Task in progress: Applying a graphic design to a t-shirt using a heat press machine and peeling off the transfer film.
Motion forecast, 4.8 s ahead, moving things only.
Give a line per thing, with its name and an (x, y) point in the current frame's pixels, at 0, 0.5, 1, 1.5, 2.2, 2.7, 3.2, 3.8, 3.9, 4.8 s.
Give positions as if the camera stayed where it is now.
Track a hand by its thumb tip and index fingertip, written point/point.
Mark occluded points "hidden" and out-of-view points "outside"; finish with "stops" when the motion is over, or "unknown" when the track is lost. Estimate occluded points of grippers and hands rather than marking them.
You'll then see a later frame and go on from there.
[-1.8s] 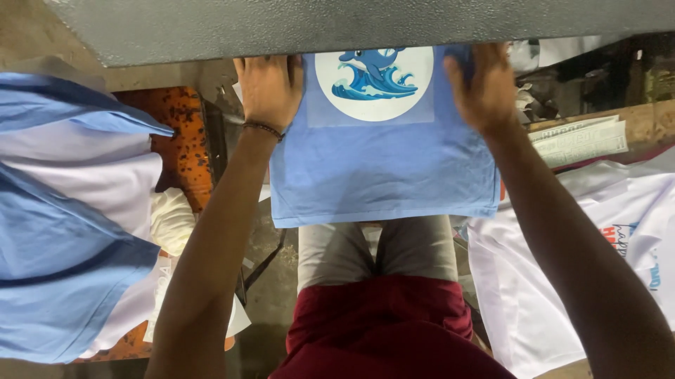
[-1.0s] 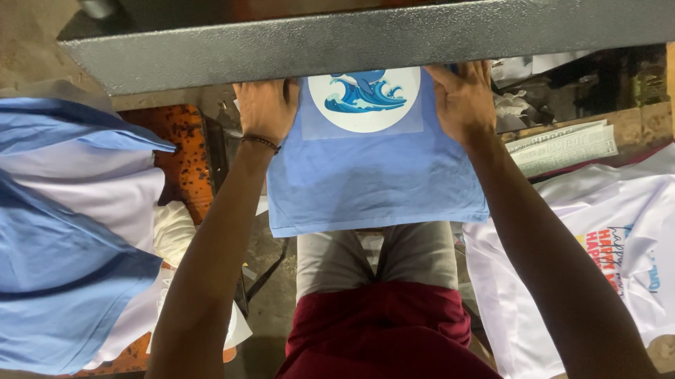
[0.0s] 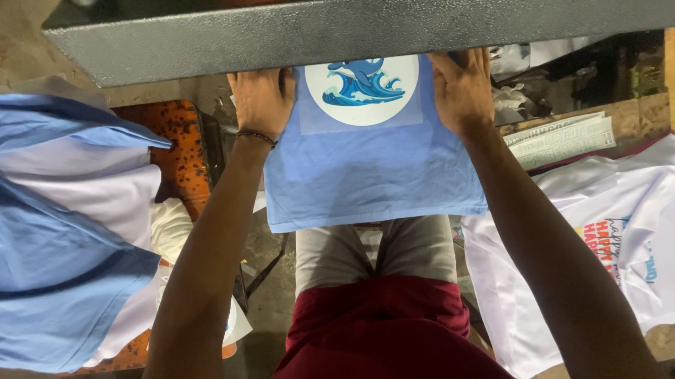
right hand: (441, 64)/(426, 53) (442, 62)/(425, 49) (439, 62)/(424, 46) (429, 61)/(425, 48) (427, 60)/(428, 49) (429, 60)/(428, 44) (427, 60)/(428, 43) (415, 51)/(427, 42) (410, 48)/(420, 31) (427, 37)/(425, 36)

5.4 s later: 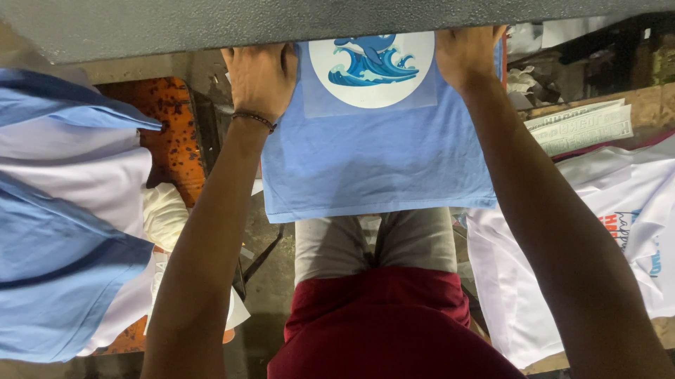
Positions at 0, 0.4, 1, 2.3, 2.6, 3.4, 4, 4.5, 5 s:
KHENZO lettering transfer strip: hidden hidden hidden (144, 334) (144, 334) (145, 333) outside outside (362, 286)
left hand: (285, 47)/(281, 60) (285, 47)/(284, 58) (285, 43)/(281, 35) (273, 210)/(257, 186) (225, 311)/(207, 302) (159, 325)/(150, 336) outside outside (259, 343)/(273, 289)
right hand: (444, 16)/(440, 13) (443, 8)/outside unknown

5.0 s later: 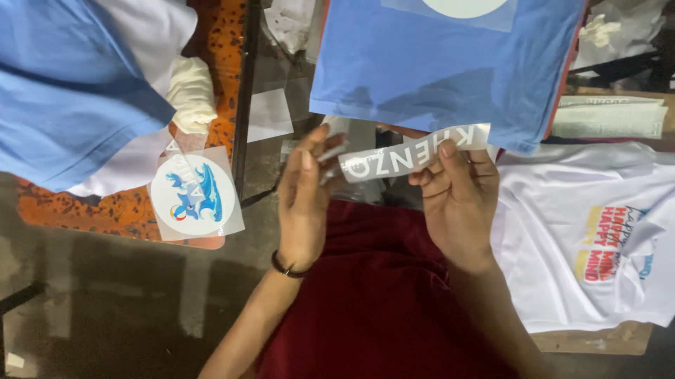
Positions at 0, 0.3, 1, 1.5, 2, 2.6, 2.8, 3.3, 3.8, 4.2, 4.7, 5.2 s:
KHENZO lettering transfer strip: (415, 154) (444, 153) (467, 201) (437, 158) (452, 56) (450, 30) (452, 29) (457, 21) (457, 18) stops
left hand: (314, 158)/(327, 130) (399, 188)/(389, 178) (432, 181)/(429, 162) (391, 136)/(378, 137) (401, 52)/(394, 53) (400, 31)/(397, 2) (399, 29)/(399, 3) (417, 56)/(418, 32) (416, 57)/(416, 36) (405, 40)/(401, 19) stops
right hand: (444, 149)/(442, 140) (468, 139)/(466, 139) (436, 168)/(433, 135) (465, 175)/(462, 161) (490, 59)/(502, 47) (489, 38)/(504, 20) (489, 35)/(509, 17) (487, 55)/(486, 42) (491, 50)/(490, 35) (498, 51)/(499, 41) stops

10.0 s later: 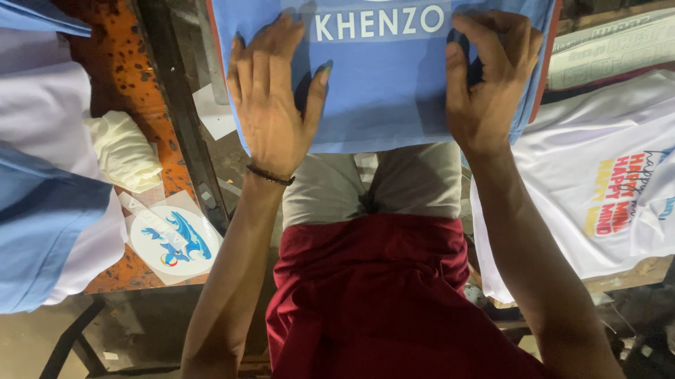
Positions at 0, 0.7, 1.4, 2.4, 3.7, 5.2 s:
left hand: (325, 64)/(301, 29) (282, 143)/(267, 116) (334, 212)/(313, 175) unknown
right hand: (454, 42)/(454, 20) (513, 99)/(516, 81) (668, 8)/(630, 1) unknown

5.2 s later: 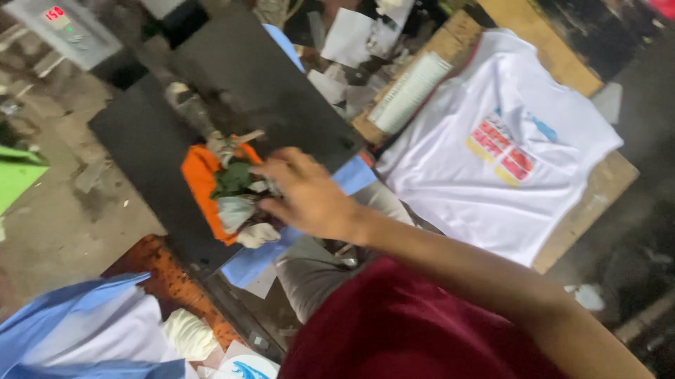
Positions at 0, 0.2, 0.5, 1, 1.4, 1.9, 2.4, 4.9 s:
black heat press lid with handle: (224, 137) (225, 136) (215, 151) (207, 157) (211, 158) (210, 160) (208, 159) hidden
right hand: (263, 207)/(256, 170) (249, 198)/(245, 168) (252, 182)/(253, 161) (252, 185)/(248, 174) (253, 183)/(248, 171) (252, 184)/(248, 171) (254, 186)/(250, 174) (362, 216)/(353, 215)

